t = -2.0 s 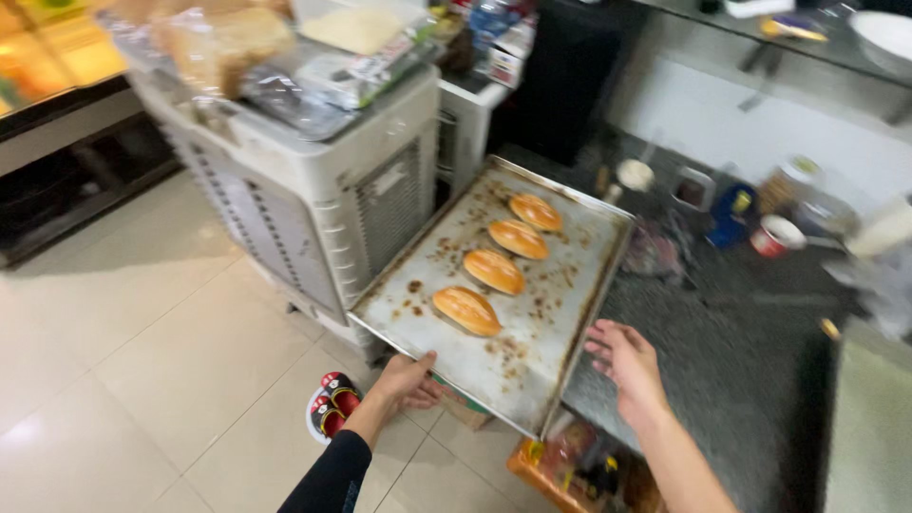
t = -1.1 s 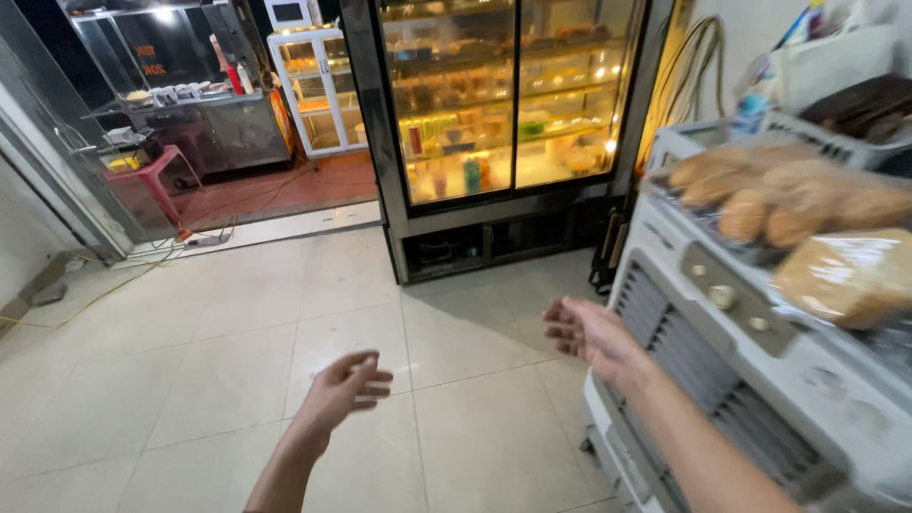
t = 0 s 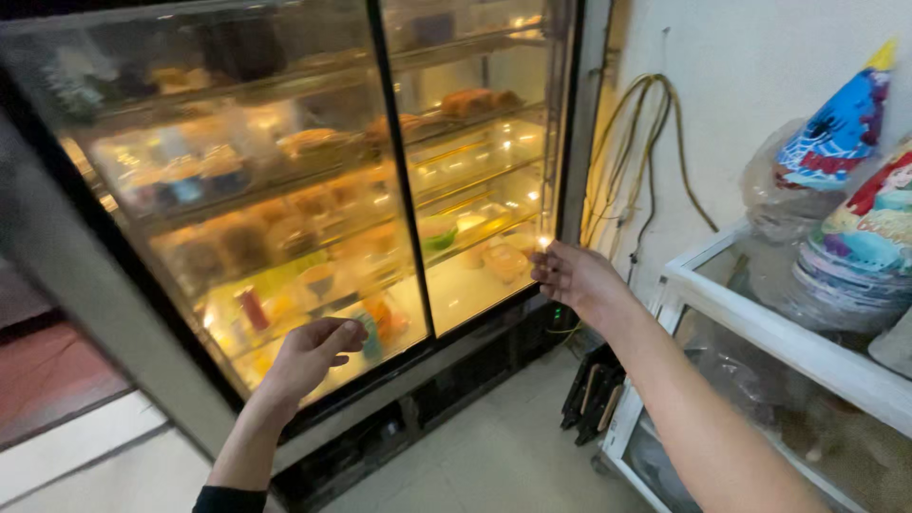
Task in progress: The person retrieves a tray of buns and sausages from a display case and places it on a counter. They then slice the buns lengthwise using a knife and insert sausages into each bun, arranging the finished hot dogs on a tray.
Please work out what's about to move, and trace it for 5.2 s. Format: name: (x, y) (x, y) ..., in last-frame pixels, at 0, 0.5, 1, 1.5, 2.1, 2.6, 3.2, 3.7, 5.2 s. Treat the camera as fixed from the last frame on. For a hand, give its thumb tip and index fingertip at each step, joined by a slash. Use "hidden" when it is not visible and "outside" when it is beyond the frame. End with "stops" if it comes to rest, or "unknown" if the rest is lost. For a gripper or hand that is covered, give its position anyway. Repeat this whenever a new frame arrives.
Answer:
small metal tray of filled buns and sausages: (316, 148) (316, 148) (316, 148) (316, 148) (316, 148) (316, 148) (481, 54) (517, 29) (629, 152)
sliding glass display case door: (477, 157) (477, 157) (419, 125) (434, 132) (417, 115) (384, 84) (414, 57) (414, 57) (475, 103)
left hand: (350, 325)/(362, 328) (537, 161)/(537, 164) (551, 145)/(552, 144) (554, 142)/(555, 137) (510, 145)/(505, 146) (496, 123)/(492, 119) (496, 107)/(494, 95) (496, 109)/(488, 92) (551, 114)/(560, 84)
right hand: (554, 242)/(538, 253) (604, 151)/(599, 156) (625, 119)/(618, 128) (578, 114)/(572, 121) (540, 101)/(533, 108) (475, 104)/(469, 112) (480, 82)/(485, 80) (534, 74)/(535, 71) (664, 204)/(664, 200)

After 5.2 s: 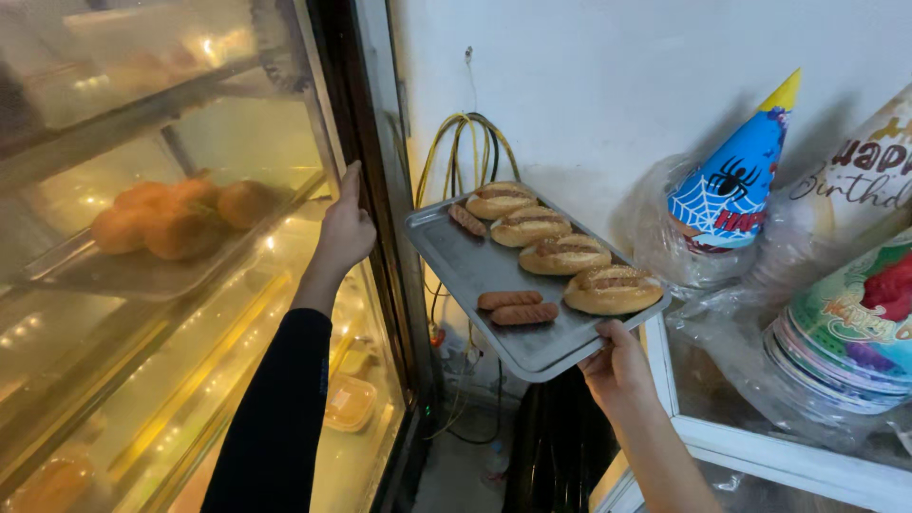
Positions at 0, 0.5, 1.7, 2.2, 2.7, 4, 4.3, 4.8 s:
small metal tray of filled buns and sausages: (536, 278) (552, 315) hidden hidden hidden hidden hidden outside
sliding glass display case door: (178, 271) (251, 259) hidden hidden hidden hidden hidden hidden
left hand: (358, 217)/(352, 160) (383, 221)/(371, 178) unknown
right hand: (600, 327)/(595, 318) (633, 367)/(631, 372) unknown

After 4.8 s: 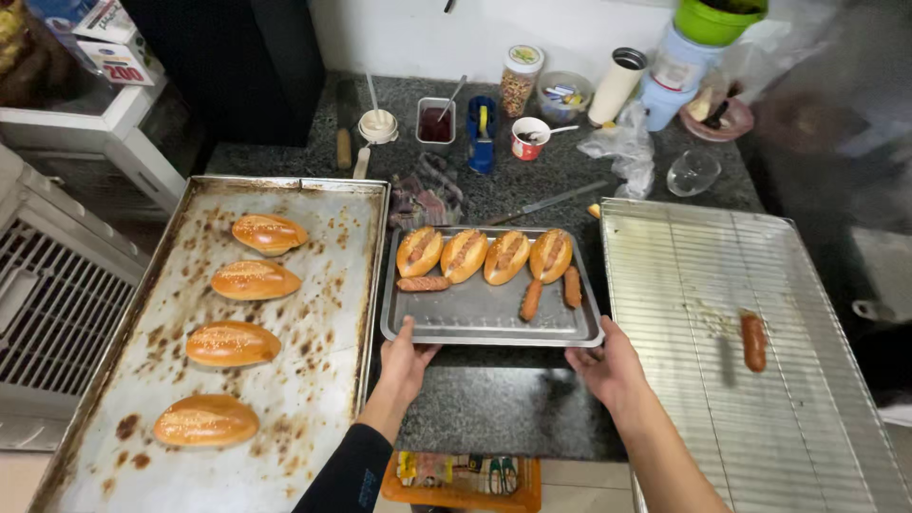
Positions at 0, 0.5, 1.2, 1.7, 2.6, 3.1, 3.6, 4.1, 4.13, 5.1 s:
small metal tray of filled buns and sausages: (490, 286) (489, 268) stops
long knife with dark handle: (539, 205) (539, 205) (539, 205) (539, 205) (540, 183) (388, 163) (134, 357) (147, 342) (148, 344) (157, 319)
glazed sesame bun: (207, 422) (207, 422) (207, 422) (207, 422) (207, 422) (207, 422) (207, 422) (211, 402) (212, 398) (196, 431)
left hand: (409, 318)/(421, 317) (434, 313)/(442, 320) (401, 295)/(399, 283) (491, 191)/(495, 190) (505, 183)/(503, 177) (355, 227)/(346, 210) (119, 451)/(105, 432) (90, 437)/(88, 421) (89, 435)/(87, 419) (103, 408)/(100, 393)
right hand: (605, 316)/(587, 320) (577, 290)/(565, 290) (521, 271)/(508, 273) (542, 286)/(538, 286) (595, 250)/(578, 253) (488, 223)/(480, 225) (250, 373)/(260, 345) (201, 434)/(203, 359) (198, 432)/(204, 358) (219, 370)/(222, 302)

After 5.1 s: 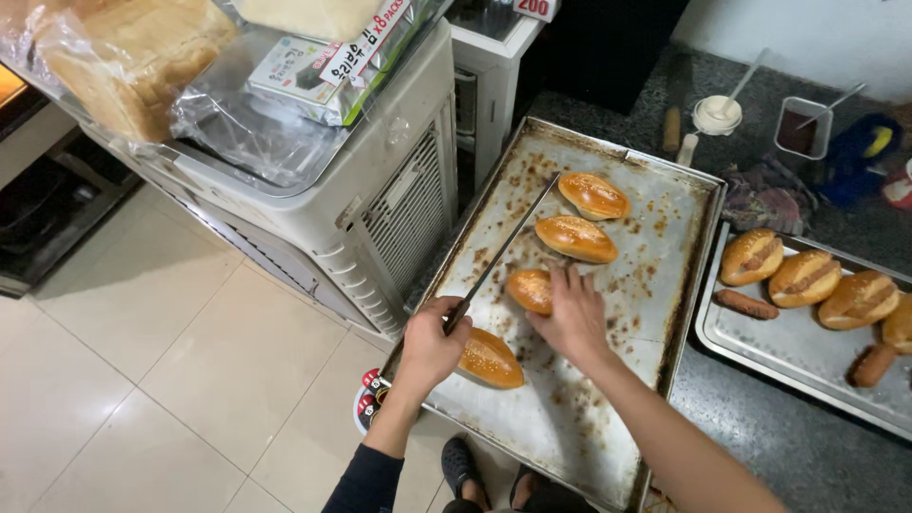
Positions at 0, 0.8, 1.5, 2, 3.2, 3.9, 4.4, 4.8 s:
long knife with dark handle: (497, 255) (550, 216) (568, 198) (565, 200) (444, 297) (734, 354) outside outside
glazed sesame bun: (486, 358) (486, 358) (486, 358) (486, 358) (469, 367) (780, 395) (855, 442) (791, 428)
glazed sesame bun: (536, 291) (515, 315) stops
glazed sesame bun: (576, 238) (566, 236) (556, 282) stops
glazed sesame bun: (593, 195) (593, 195) (602, 192) (599, 190) (625, 260) stops
left hand: (466, 319)/(460, 304) (515, 279)/(506, 264) (532, 266)/(522, 252) (531, 267)/(520, 252) (442, 359)/(435, 358) (657, 422)/(634, 417) outside outside
right hand: (527, 319)/(551, 261) (565, 258)/(589, 206) (602, 225)/(630, 188) (591, 216)/(623, 164) (487, 338)/(485, 348) (855, 369)/(760, 344) outside/(834, 384) (874, 394)/(791, 366)

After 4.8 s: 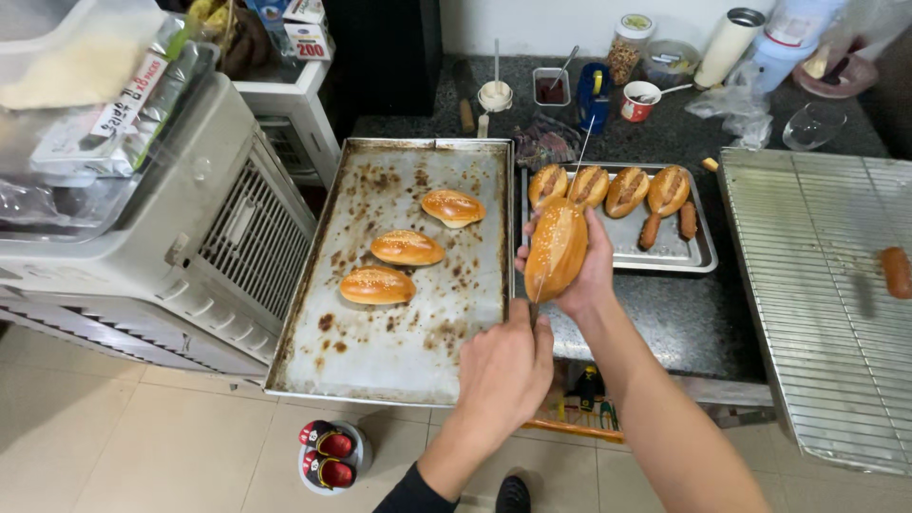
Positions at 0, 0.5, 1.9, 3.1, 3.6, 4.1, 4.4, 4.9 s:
long knife with dark handle: (563, 221) (514, 229) (488, 260) (484, 291) (333, 354) (237, 326) (251, 301) (266, 283)
glazed sesame bun: (556, 251) (512, 257) (490, 262) (495, 251) (491, 231) (317, 331) stops
left hand: (543, 320)/(524, 324) (503, 325)/(487, 325) (479, 354)/(464, 360) (468, 368)/(452, 369) (323, 402)/(331, 397) (235, 379)/(248, 373) (245, 360)/(257, 356) (252, 353)/(262, 352)
right hand: (591, 205)/(541, 210) (545, 215)/(498, 219) (515, 220)/(477, 225) (516, 212)/(486, 216) (520, 199)/(490, 197) (322, 299)/(331, 297) (363, 264)/(372, 264) (374, 270)/(398, 267)

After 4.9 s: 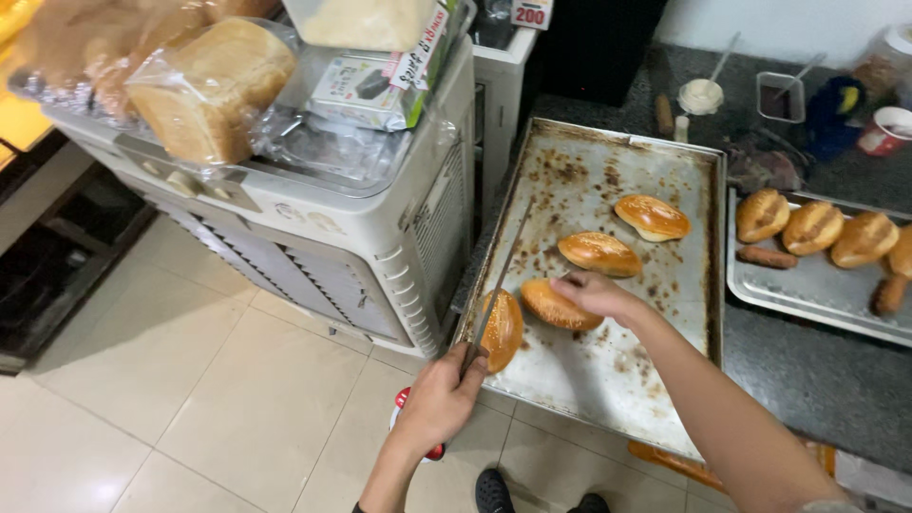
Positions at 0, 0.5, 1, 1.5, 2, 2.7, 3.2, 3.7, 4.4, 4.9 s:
long knife with dark handle: (499, 285) (602, 259) (829, 276) (789, 294) (757, 303) (738, 319) (722, 318) (737, 327) (724, 342) (561, 380)
glazed sesame bun: (560, 305) (641, 271) (758, 298) (732, 311) (709, 308) (705, 298) (693, 299) (722, 285) (728, 282) (685, 270)
left hand: (481, 359)/(479, 357) (587, 353)/(575, 349) (796, 389)/(752, 377) (768, 407)/(729, 396) (742, 418)/(710, 410) (727, 420)/(690, 406) (727, 411)/(691, 399) (723, 428)/(689, 413) (717, 428)/(688, 422) (593, 408)/(582, 395)
right hand: (553, 279)/(566, 278) (675, 248)/(621, 249) (811, 253)/(731, 244) (775, 263)/(707, 256) (746, 259)/(685, 257) (735, 251)/(677, 250) (738, 244)/(680, 244) (746, 239)/(694, 238) (751, 236)/(705, 231) (720, 236)/(679, 228)

